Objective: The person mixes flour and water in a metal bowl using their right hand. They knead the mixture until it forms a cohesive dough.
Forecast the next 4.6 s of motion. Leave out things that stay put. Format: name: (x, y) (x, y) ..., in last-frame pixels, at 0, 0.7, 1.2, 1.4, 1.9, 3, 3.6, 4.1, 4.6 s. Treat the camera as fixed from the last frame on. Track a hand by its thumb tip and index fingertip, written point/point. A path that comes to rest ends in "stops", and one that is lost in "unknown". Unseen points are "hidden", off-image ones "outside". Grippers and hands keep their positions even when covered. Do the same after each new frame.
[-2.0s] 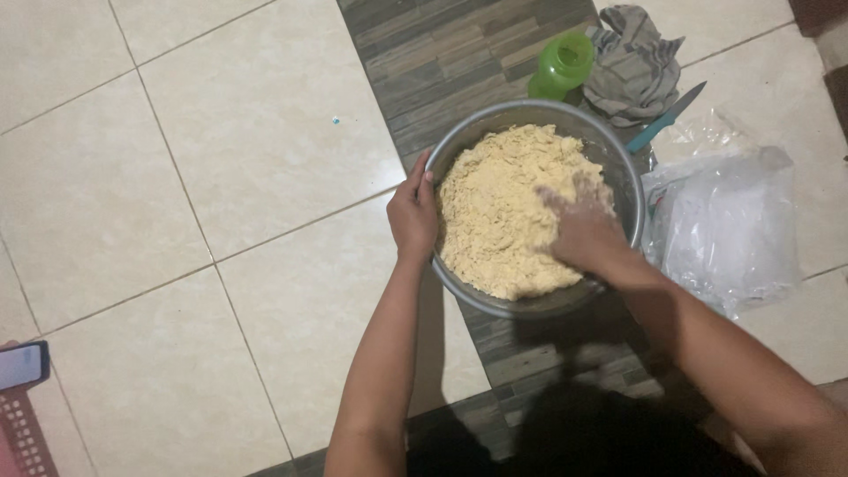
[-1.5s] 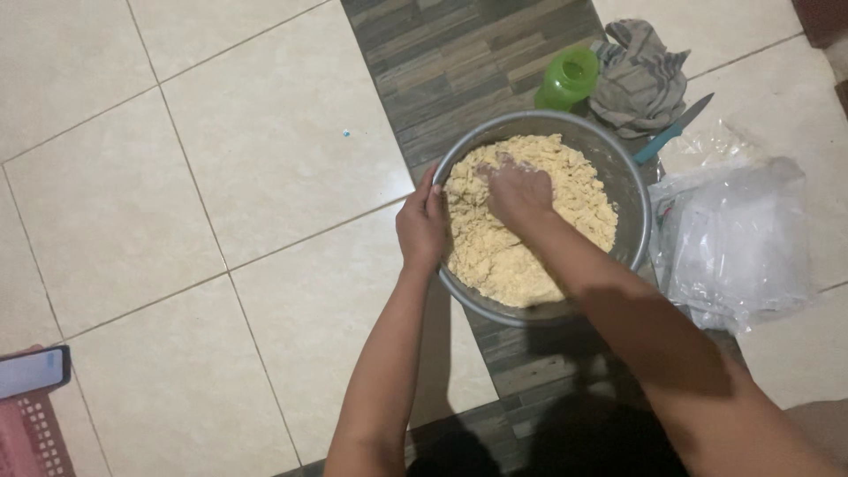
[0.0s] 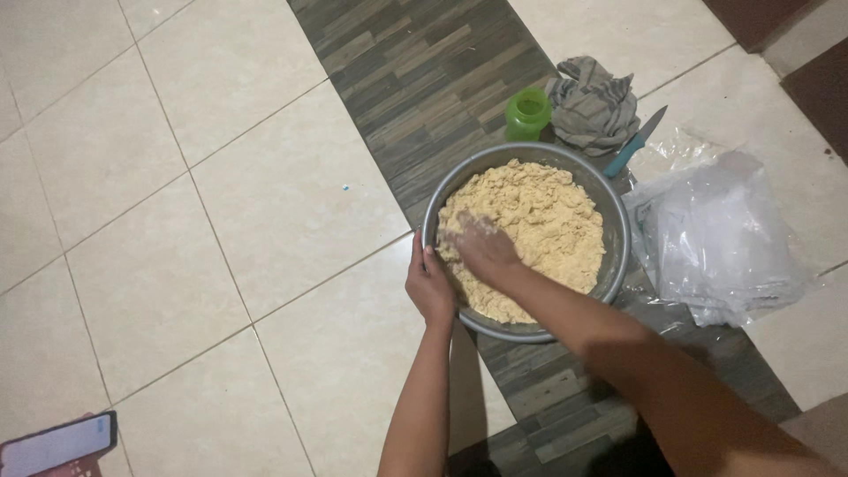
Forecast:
round metal bowl: (526, 242) (541, 250) (547, 247) (551, 239) (536, 248) (530, 254) (526, 249) (529, 245) (526, 252)
crumbly yellow dough: (521, 240) (535, 245) (535, 250) (544, 243) (528, 254) (519, 263) (526, 248) stops
left hand: (429, 253)/(419, 234) (439, 252)/(430, 236) (460, 188)/(458, 175) (465, 178)/(459, 175) (439, 211)/(435, 208) (439, 200)/(437, 195) (431, 275)/(427, 270) (432, 210)/(428, 209) (426, 274)/(424, 268)
right hand: (463, 244)/(448, 235) (488, 306)/(494, 266) (499, 210)/(512, 190) (465, 240)/(485, 213) (524, 200)/(532, 174) (505, 204)/(511, 189) (492, 270)/(490, 237) (457, 219)/(476, 212) (502, 257)/(506, 228)

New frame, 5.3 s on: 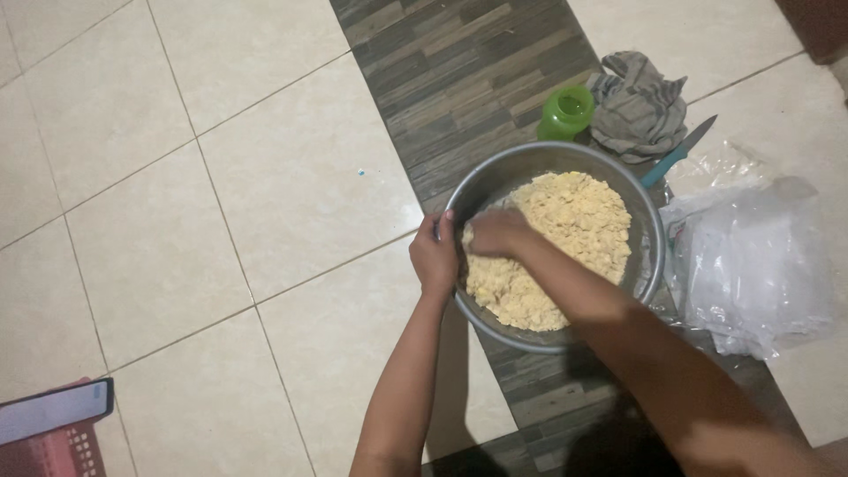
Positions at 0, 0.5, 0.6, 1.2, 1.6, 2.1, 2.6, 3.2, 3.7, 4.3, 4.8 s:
crumbly yellow dough: (549, 249) (547, 259) (549, 260) (552, 253) (543, 263) (548, 257) (547, 260) (547, 262) (548, 265) (528, 261) (546, 255)
left hand: (444, 213)/(444, 218) (450, 253)/(438, 244) (453, 225)/(449, 215) (451, 240)/(448, 234) (445, 242)/(436, 228) (447, 223)/(445, 213) (452, 224)/(445, 208) (460, 207)/(456, 196) stops
right hand: (470, 247)/(476, 237) (554, 218)/(571, 184) (545, 203)/(564, 177) (485, 274)/(497, 241) (549, 214)/(567, 175) (467, 247)/(488, 220) (571, 217)/(595, 187) (494, 221)/(515, 208) (583, 249)/(609, 252) (517, 191)/(524, 190) (536, 297)/(525, 254)

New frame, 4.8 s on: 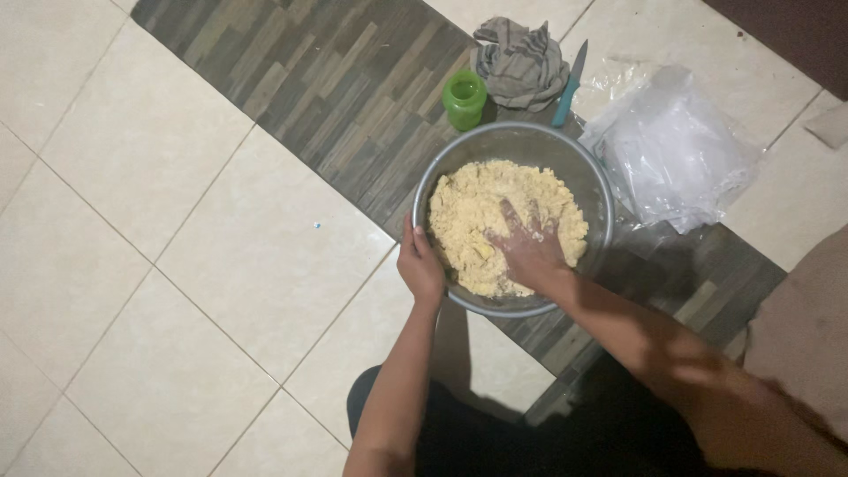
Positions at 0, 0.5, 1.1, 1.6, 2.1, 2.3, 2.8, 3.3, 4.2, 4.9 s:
crumbly yellow dough: (505, 227) (500, 211) (498, 205) (508, 208) (505, 215) (503, 205) (509, 211) (509, 206) stops
left hand: (417, 229)/(407, 211) (415, 229)/(405, 214) (412, 231)/(403, 217) (416, 229)/(405, 214) (417, 231)/(406, 218) (414, 227)/(401, 215) (414, 229)/(405, 218) (415, 223)/(405, 208) (420, 231)/(412, 221) (446, 109)/(436, 81)
right hand: (514, 266)/(488, 234) (498, 217)/(499, 156) (512, 189)/(484, 156) (466, 244)/(443, 204) (481, 180)/(501, 166) (436, 231)/(442, 207) (513, 255)/(510, 203) (492, 192)/(504, 155) (525, 246)/(506, 217) (495, 187)/(474, 160)

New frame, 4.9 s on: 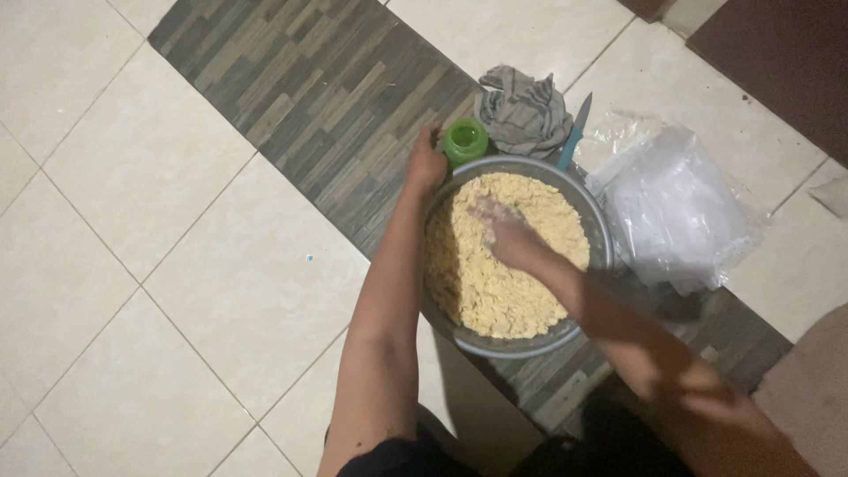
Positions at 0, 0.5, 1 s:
green plastic bottle: (464, 143) (460, 135) (425, 201)
left hand: (447, 155)/(439, 127) (464, 163)/(448, 121) (438, 228)/(409, 164)
right hand: (492, 237)/(472, 209) (522, 272)/(511, 256) (533, 265)/(521, 256)

